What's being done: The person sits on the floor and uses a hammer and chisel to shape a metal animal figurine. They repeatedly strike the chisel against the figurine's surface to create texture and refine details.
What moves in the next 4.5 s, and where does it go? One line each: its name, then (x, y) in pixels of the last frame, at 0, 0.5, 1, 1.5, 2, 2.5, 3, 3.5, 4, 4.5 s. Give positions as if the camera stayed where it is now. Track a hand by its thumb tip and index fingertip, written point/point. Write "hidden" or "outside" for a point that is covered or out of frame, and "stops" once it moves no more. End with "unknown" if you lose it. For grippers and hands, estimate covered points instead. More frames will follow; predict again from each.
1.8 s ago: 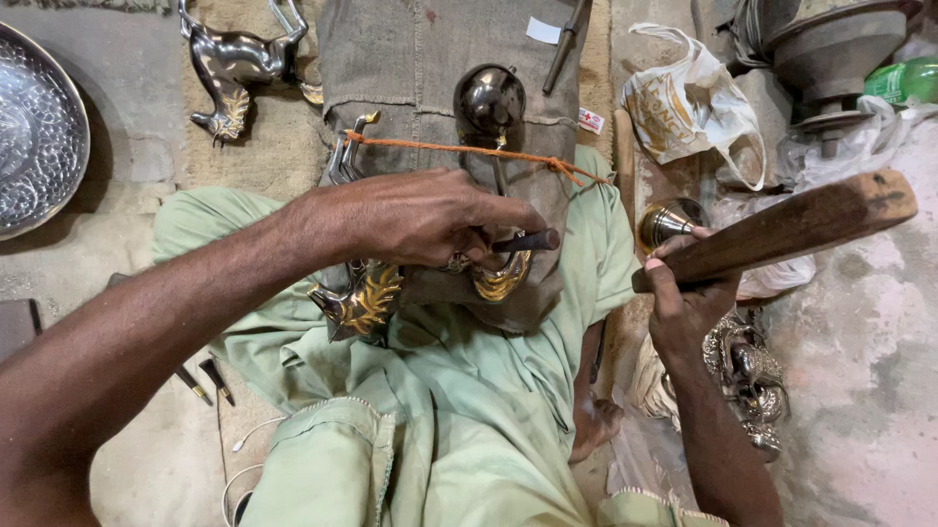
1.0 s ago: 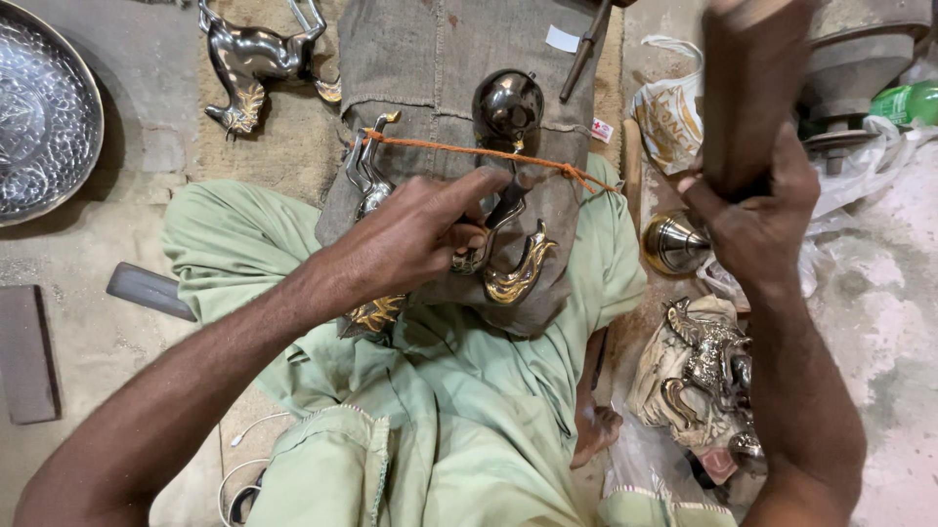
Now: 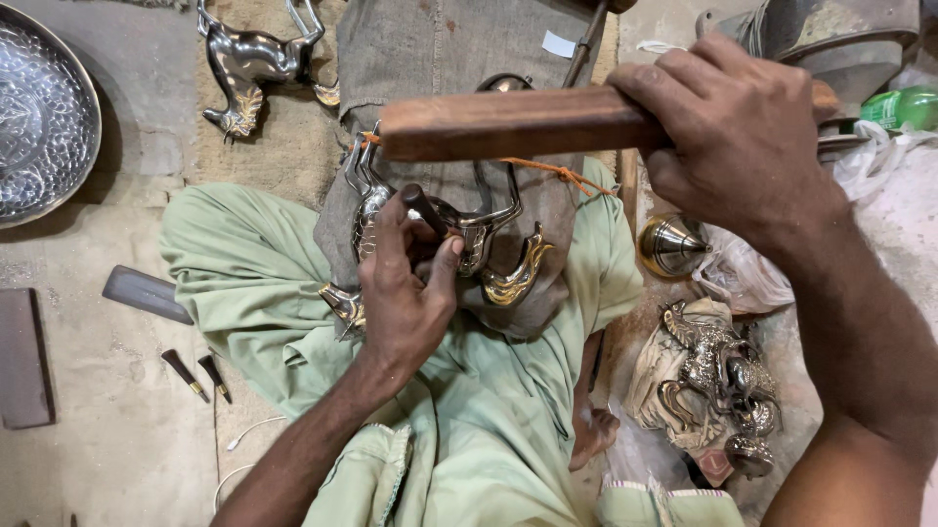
wooden mallet bar: (572, 120) (605, 111) (611, 154) (628, 196) (641, 246) (651, 139) (581, 144) (578, 105) (559, 61) (577, 79)
dark chisel: (425, 212) (444, 206) (458, 204) (541, 220) (542, 242) (515, 194) (492, 182) (463, 178) (445, 183) (465, 174)
left hand: (453, 241)/(416, 190) (451, 240)/(431, 178) (460, 230)/(457, 172) (488, 235)/(557, 198) (499, 254)/(563, 231) (477, 223)/(517, 174) (476, 224)/(492, 156) (467, 225)/(453, 162) (462, 227)/(433, 168) (471, 223)/(456, 157)
right hand: (661, 127)/(623, 75) (688, 119)/(646, 75) (692, 177)/(661, 126) (620, 263)/(639, 227) (624, 253)/(656, 242) (645, 226)/(662, 172) (662, 179)/(638, 132) (661, 121)/(638, 96) (645, 128)/(628, 66) (674, 158)/(659, 106)

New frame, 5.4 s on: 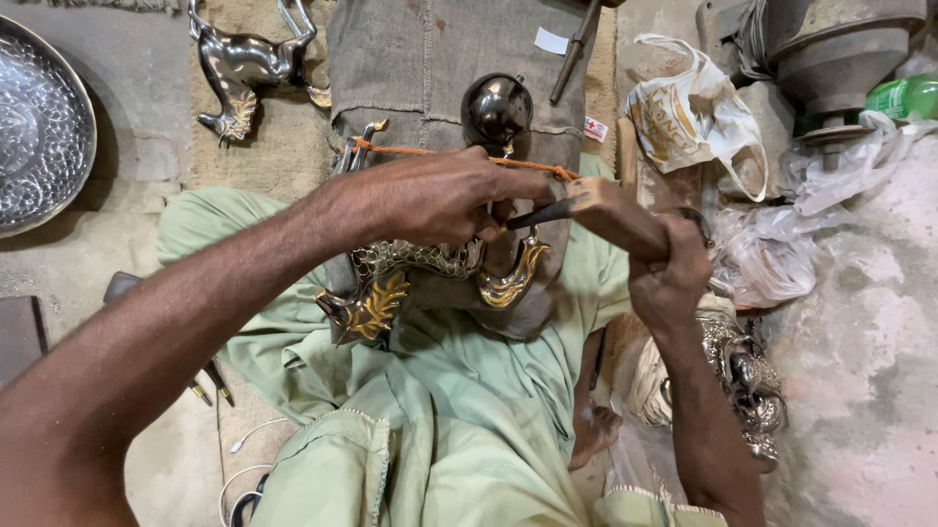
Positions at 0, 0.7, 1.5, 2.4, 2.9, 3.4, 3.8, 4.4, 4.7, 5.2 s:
wooden mallet bar: (619, 220) (599, 113) (571, 113) (562, 85) (582, 128) (618, 139) (598, 122) (556, 70) (588, 102) (598, 123)
dark chisel: (538, 217) (487, 166) (447, 179) (451, 162) (482, 168) (525, 174) (496, 154) (453, 150) (460, 159) (493, 153)
left hand: (495, 232)/(555, 201) (475, 213)/(481, 149) (463, 218)/(439, 175) (463, 207)/(447, 156) (480, 212)/(475, 148) (483, 201)/(530, 152) (481, 199)/(492, 140) (467, 199)/(443, 137) (469, 200)/(450, 141) (481, 203)/(487, 140)
right hand: (627, 226)/(651, 209) (659, 173)/(647, 127) (657, 135)/(618, 92) (660, 110)/(632, 87) (673, 170)/(644, 129) (630, 210)/(645, 170) (655, 176)/(645, 138) (646, 122)/(628, 67) (680, 127)/(644, 80) (663, 174)/(650, 133)

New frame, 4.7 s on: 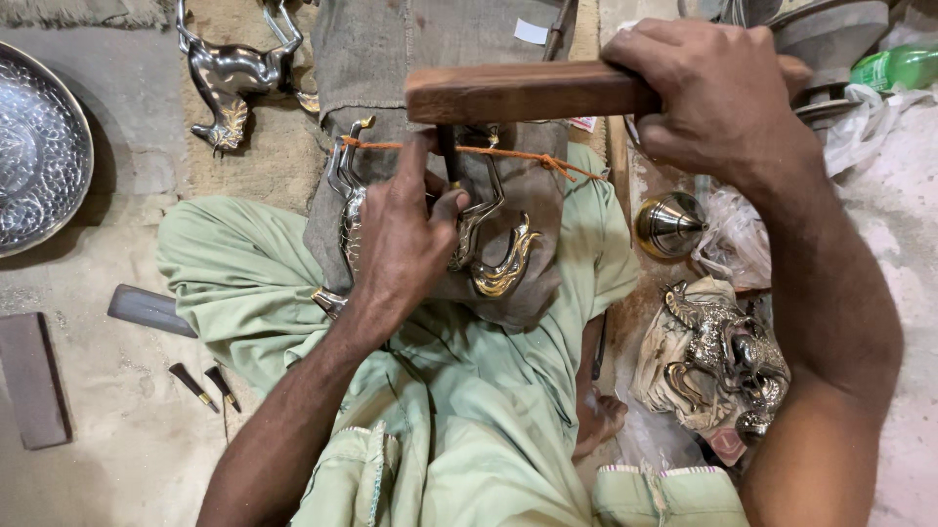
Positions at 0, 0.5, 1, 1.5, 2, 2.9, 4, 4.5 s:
wooden mallet bar: (572, 91) (584, 112) (573, 113) (646, 62) (616, 131) (524, 158) (614, 166) (611, 142)
dark chisel: (448, 154) (481, 147) (478, 149) (480, 145) (427, 140) (294, 268) (507, 145) (515, 149)
metal horse figurine on ball: (415, 234) (415, 234) (415, 234) (415, 234) (415, 234) (406, 233) (472, 222) (472, 222)
left hand: (460, 194)/(437, 137) (473, 197)/(474, 134) (471, 192)/(471, 133) (473, 194)/(471, 132) (442, 189)/(431, 122) (309, 306)/(300, 260) (492, 186)/(509, 117) (497, 183)/(527, 125)
right hand: (663, 111)/(625, 65) (651, 159)/(635, 119) (658, 150)/(638, 113) (652, 148)/(658, 84) (614, 222)/(642, 178) (506, 250)/(539, 211) (606, 234)/(641, 176) (663, 201)/(653, 145)

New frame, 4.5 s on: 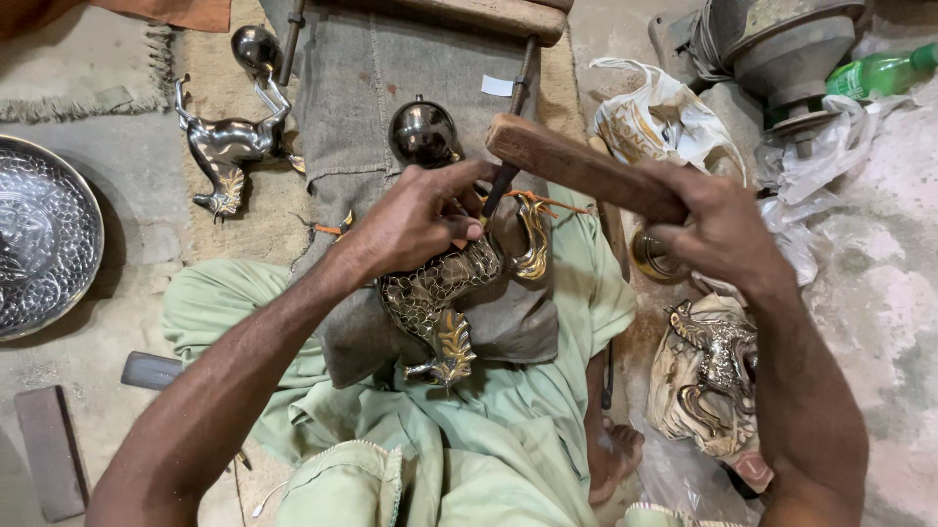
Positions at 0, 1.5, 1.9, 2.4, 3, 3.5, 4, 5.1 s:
wooden mallet bar: (594, 173) (575, 77) (585, 153) (670, 195) (633, 307) (618, 235) (615, 168) (544, 89)
dark chisel: (497, 192) (462, 197) (474, 201) (517, 225) (538, 269) (515, 219) (502, 206) (442, 221)
left hand: (482, 226)/(506, 168) (466, 235)/(455, 172) (467, 236)/(471, 178) (482, 250)/(519, 202) (490, 253)/(556, 255) (483, 249)/(526, 195) (478, 243)/(502, 191) (458, 250)/(432, 197)
right hand: (653, 226)/(636, 172) (651, 145)/(650, 79) (653, 174)/(645, 120) (646, 261)/(674, 222) (599, 317)/(628, 297) (611, 293)/(638, 258) (640, 238)/(645, 193) (659, 140)/(638, 83)

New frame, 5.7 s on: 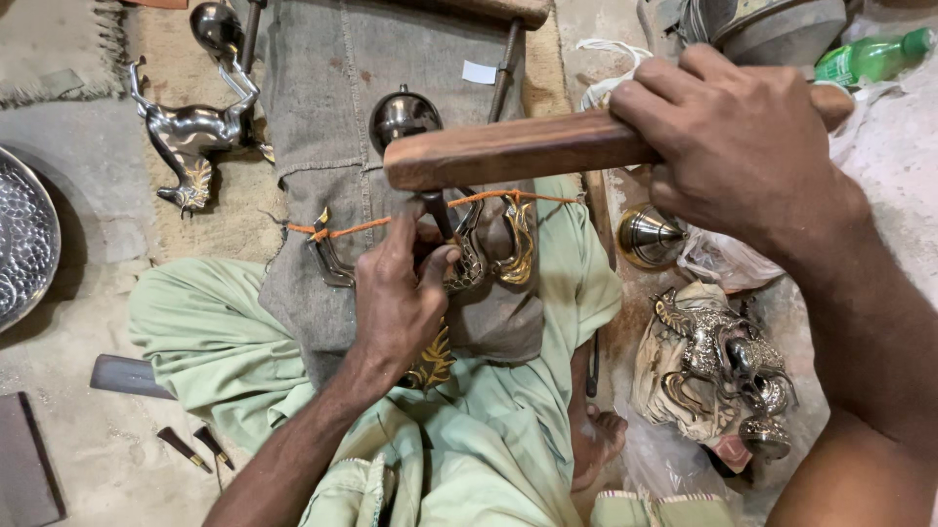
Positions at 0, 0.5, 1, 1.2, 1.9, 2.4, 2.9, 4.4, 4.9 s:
wooden mallet bar: (572, 143) (599, 188) (596, 267) (594, 285) (600, 244) (616, 175) (580, 96) (561, 187) (603, 245)
dark chisel: (438, 215) (489, 223) (527, 249) (531, 266) (503, 219) (498, 208) (458, 202) (440, 237) (488, 244)
left hand: (447, 250)/(432, 204) (455, 257)/(485, 206) (484, 262)/(537, 228) (477, 268)/(539, 257) (471, 248)/(512, 193) (468, 240)/(501, 186) (461, 249)/(448, 188) (442, 267)/(430, 216) (446, 262)/(501, 222)
right hand: (666, 141)/(639, 107) (663, 235)/(654, 193) (605, 312)/(621, 291) (584, 321)/(605, 309) (585, 293)/(608, 261) (622, 238)/(631, 199) (642, 171)/(630, 130) (646, 228)/(632, 171) (636, 286)/(643, 244)

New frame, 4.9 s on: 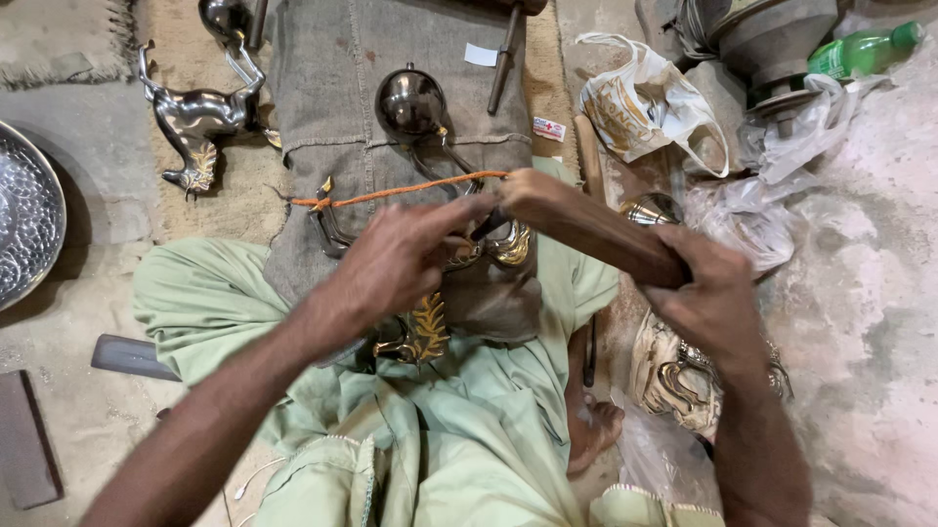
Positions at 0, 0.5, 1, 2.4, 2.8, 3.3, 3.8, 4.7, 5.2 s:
wooden mallet bar: (601, 231) (635, 278) (606, 214) (600, 204) (591, 184) hidden hidden hidden hidden
dark chisel: (488, 225) (518, 260) (478, 216) (289, 328) (352, 324) (361, 322) (324, 325) (309, 315) (305, 313)
metal horse figurine on ball: (425, 261) (425, 261) (425, 261) (425, 261) (425, 261) (411, 260) (391, 282) (381, 256) (392, 265)
orange cord: (432, 183) (432, 183) (432, 183) (432, 183) (432, 183) (421, 183) (367, 196) (441, 148) (449, 153)
left hand: (446, 244)/(501, 202) (479, 264)/(534, 246) (456, 252)/(487, 191) (324, 345)/(290, 313) (364, 344)/(380, 336) (421, 323)/(394, 322) (388, 333)/(361, 330) (364, 322)/(341, 321) (361, 324)/(346, 317)
right hand: (633, 271)/(639, 229) (589, 295)/(616, 289) (629, 257)/(637, 218) (586, 212)/(585, 219) (590, 198)/(580, 188) (530, 145)/(536, 130) (428, 111)/(425, 78) (593, 138)/(573, 138) (581, 238)/(592, 216)

